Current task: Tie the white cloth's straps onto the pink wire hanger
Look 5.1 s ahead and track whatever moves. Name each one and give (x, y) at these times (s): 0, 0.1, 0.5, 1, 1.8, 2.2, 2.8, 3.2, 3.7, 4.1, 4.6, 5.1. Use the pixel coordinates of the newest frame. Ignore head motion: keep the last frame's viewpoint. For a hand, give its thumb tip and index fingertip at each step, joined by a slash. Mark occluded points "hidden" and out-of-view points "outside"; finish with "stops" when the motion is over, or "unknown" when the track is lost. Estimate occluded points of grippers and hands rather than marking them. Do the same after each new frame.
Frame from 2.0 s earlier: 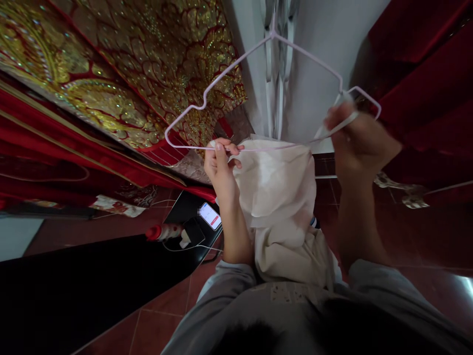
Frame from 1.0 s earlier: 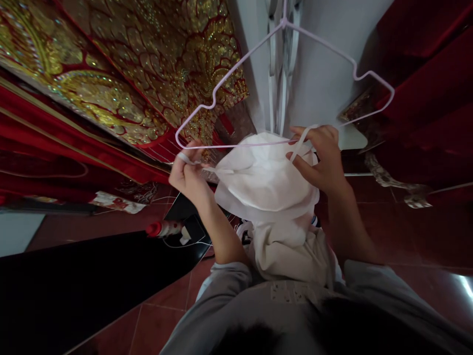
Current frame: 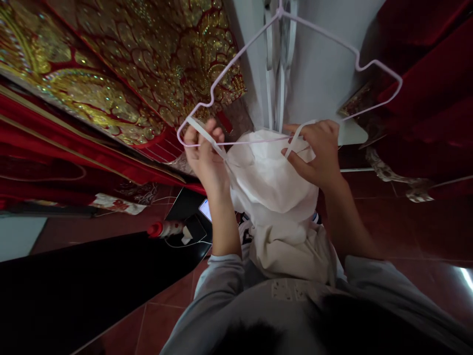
pink wire hanger: (285, 81) (283, 82) (276, 83) (281, 83) (284, 83) (284, 81) (289, 82) (289, 82) (293, 80) (294, 78) (291, 81) (288, 81)
white cloth with straps: (273, 189) (273, 189) (270, 188) (271, 190) (289, 183) (286, 186) (285, 193) (285, 193) (270, 186) (270, 186) (268, 190) (277, 189)
left hand: (205, 131)/(194, 124) (209, 132)/(197, 127) (191, 118)/(181, 121) (187, 121)/(178, 115) (217, 139)/(210, 145) (219, 140)/(214, 143) (220, 138)/(223, 142) (260, 156)/(255, 151) (196, 137)/(178, 128) (213, 138)/(211, 145) (203, 142)/(211, 151) (199, 138)/(210, 147)
right hand: (279, 152)/(280, 136) (279, 153)/(280, 136) (278, 154)/(275, 139) (282, 152)/(280, 142) (351, 86)/(374, 59) unknown

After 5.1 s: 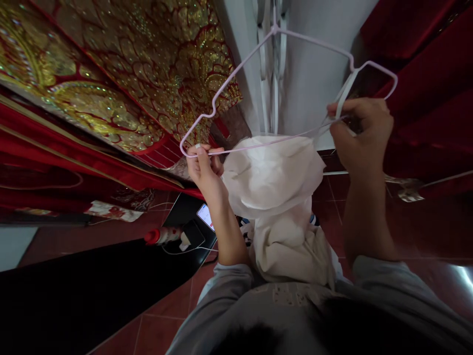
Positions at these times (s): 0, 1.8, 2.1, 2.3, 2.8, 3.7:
pink wire hanger: (282, 89) (285, 86) (287, 85) (289, 86) (300, 82) (285, 86)
white cloth with straps: (275, 191) (281, 183) (276, 190) (276, 189) (279, 190) (273, 190)
left hand: (199, 143)/(209, 151) (203, 144)/(205, 153) (206, 144)/(209, 153) (206, 144)/(210, 154) (210, 147)/(214, 157) (210, 124)/(204, 136)

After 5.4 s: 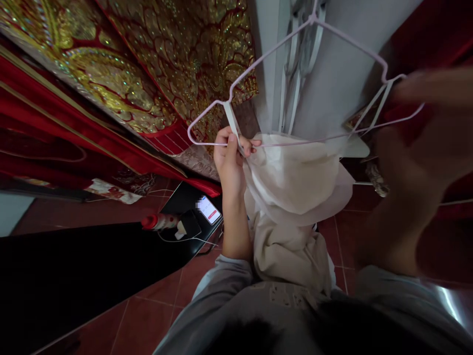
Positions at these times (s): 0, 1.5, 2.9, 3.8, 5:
pink wire hanger: (307, 85) (297, 88) (302, 91) (306, 87) (298, 87)
white cloth with straps: (292, 192) (289, 192) (301, 189) (277, 192) (299, 191)
left hand: (232, 125)/(237, 134) (232, 124)/(242, 142) (239, 129)/(242, 141) (198, 140)/(188, 126) (231, 132)/(235, 131)

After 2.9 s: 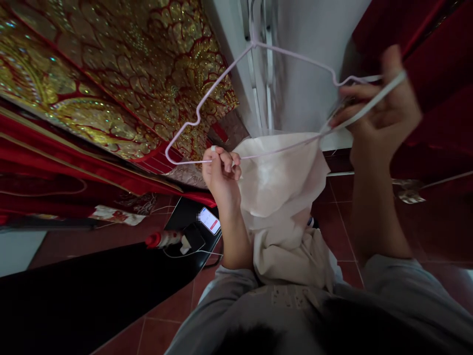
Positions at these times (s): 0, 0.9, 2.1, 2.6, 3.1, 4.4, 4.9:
white cloth with straps: (282, 190) (261, 196) (281, 192) (275, 197) (264, 192) (278, 188) (279, 188)
left hand: (214, 143)/(221, 153) (180, 158)/(170, 147) (210, 146)/(214, 145) (209, 149)/(217, 147) (142, 160)/(161, 144) (221, 148)/(224, 153) (225, 151)/(222, 154)
right hand: (342, 105)/(389, 45) (274, 164)/(275, 151) (317, 114)/(327, 82) (279, 160)/(274, 147) (273, 160)/(266, 147) (353, 90)/(397, 37) (344, 128)/(388, 73)

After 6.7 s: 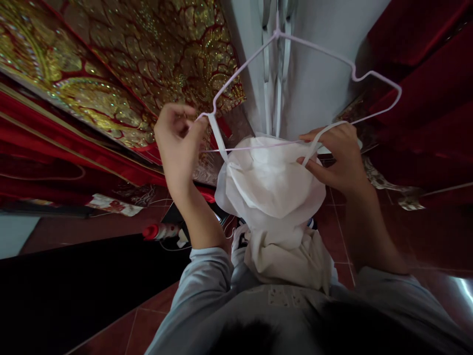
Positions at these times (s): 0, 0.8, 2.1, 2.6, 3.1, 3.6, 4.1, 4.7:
pink wire hanger: (284, 91) (280, 95) (278, 92) (284, 90) (274, 92) (275, 93) (274, 93) (281, 91)
left hand: (206, 120)/(199, 115) (183, 132)/(198, 149) (204, 138)/(213, 140) (202, 138)/(212, 145) (195, 135)/(205, 144) (197, 134)/(206, 145) (207, 137)/(210, 139) (208, 130)/(196, 130)
right hand: (295, 163)/(297, 144) (326, 114)/(336, 74) (289, 160)/(284, 148) (325, 144)/(326, 147) (367, 125)/(373, 92) (383, 100)/(444, 43) (308, 160)/(303, 136) (313, 155)/(304, 142)

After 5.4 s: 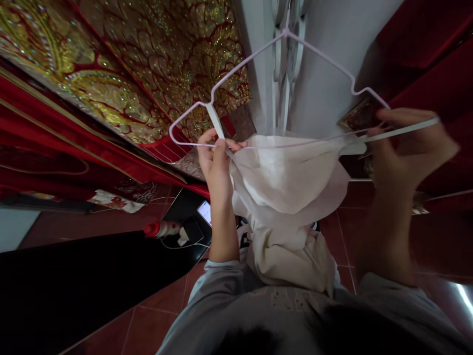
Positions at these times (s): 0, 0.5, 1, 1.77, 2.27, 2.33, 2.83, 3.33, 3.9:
pink wire hanger: (284, 93) (276, 96) (279, 94) (289, 93) (283, 92) (284, 89) (286, 93) (291, 95) (268, 94)
white cloth with straps: (287, 190) (285, 193) (281, 196) (274, 191) (273, 193) (273, 192) (281, 190) (289, 190) (277, 196)
left hand: (224, 132)/(218, 133) (218, 133)/(209, 135) (229, 136)/(219, 133) (159, 135)/(158, 117) (220, 138)/(222, 146) (219, 138)/(221, 148) (222, 141)/(222, 149) (226, 142)/(222, 147) (222, 157)/(214, 156)
right hand: (366, 133)/(372, 121) (343, 128)/(351, 122) (299, 158)/(292, 146) (304, 157)/(297, 145) (326, 145)/(328, 124) (352, 132)/(370, 106) (381, 90)/(437, 27) (356, 141)/(435, 86) (293, 154)/(289, 136)

